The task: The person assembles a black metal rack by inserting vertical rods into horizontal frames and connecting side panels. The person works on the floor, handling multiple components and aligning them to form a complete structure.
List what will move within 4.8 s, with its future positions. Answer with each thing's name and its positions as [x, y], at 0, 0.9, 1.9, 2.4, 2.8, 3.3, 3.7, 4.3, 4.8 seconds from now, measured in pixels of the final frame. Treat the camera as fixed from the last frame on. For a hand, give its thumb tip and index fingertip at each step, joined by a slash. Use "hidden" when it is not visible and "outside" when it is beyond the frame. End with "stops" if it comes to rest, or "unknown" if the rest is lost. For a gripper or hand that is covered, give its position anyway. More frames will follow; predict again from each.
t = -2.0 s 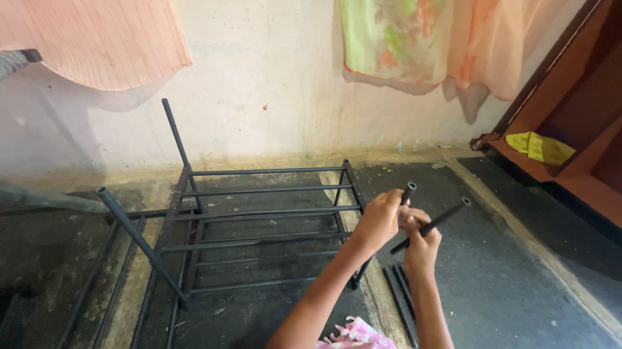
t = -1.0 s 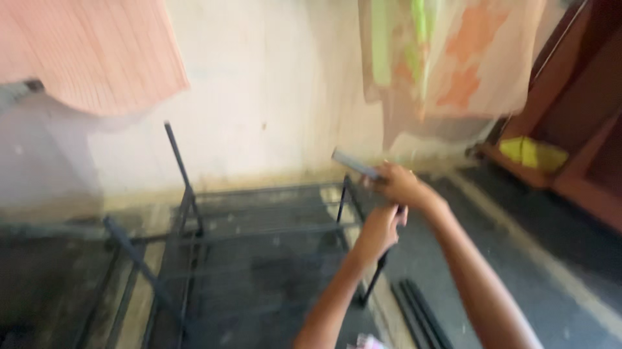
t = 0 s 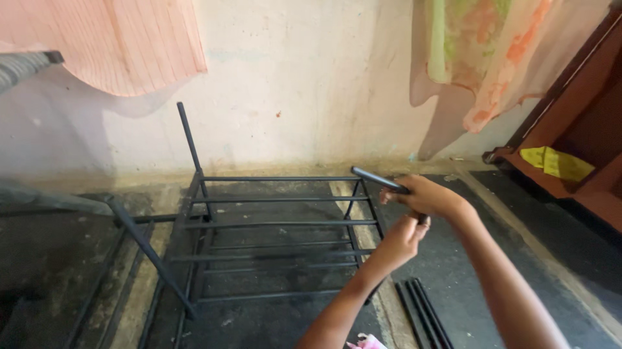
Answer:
black metal rack frame: [277, 238] [271, 256] [273, 237] [275, 228] stops
black metal rod: [406, 238] [392, 299] [163, 253] [171, 246] stops
black metal rod: [389, 184] [401, 218] [390, 279] [353, 277] [339, 271] [333, 286] [338, 283] [337, 262] [334, 291]
left hand: [425, 227]/[426, 223] [417, 298]/[395, 307] [175, 234]/[157, 238] [338, 258]/[339, 245] [372, 241]/[371, 216] [367, 239]/[362, 248] [380, 238]/[362, 257] [372, 229]/[363, 250] [370, 241]/[361, 257]
right hand: [390, 201]/[386, 202] [386, 219]/[379, 211] [366, 250]/[361, 250] [349, 239]/[346, 255] [345, 240]/[338, 237] [336, 251]/[342, 241] [338, 258]/[341, 243] [331, 254]/[329, 246] [334, 258]/[339, 242]

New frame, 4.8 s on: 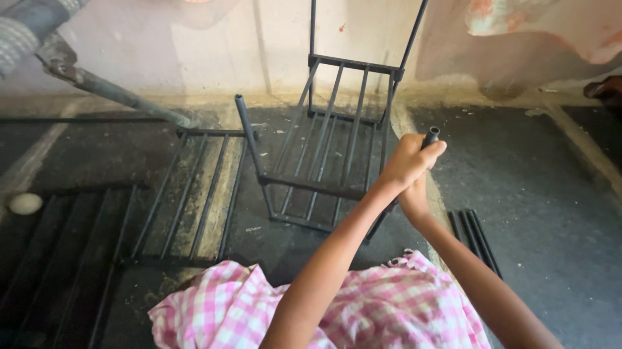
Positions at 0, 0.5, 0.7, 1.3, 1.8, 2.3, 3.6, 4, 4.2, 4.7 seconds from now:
black slatted shelf panel: [192, 194] [192, 194] [192, 194] [192, 194] [192, 194] [192, 194] [177, 203] [189, 158] [230, 84] [341, 32]
left hand: [443, 144]/[429, 161] [432, 159]/[417, 145] [418, 206]/[396, 191] [484, 261]/[468, 252] [470, 254]/[465, 251] [292, 235]/[298, 232] [91, 310]/[110, 293] [76, 317]/[99, 299] [103, 253]/[120, 233] [226, 61]/[233, 57]
right hand: [396, 168]/[403, 154] [396, 175]/[404, 161] [428, 220]/[450, 205] [479, 271]/[504, 265] [466, 255]/[505, 239] [321, 229]/[321, 224] [207, 235]/[213, 226] [266, 303]/[270, 245] [366, 228]/[349, 184] [450, 113]/[441, 81]

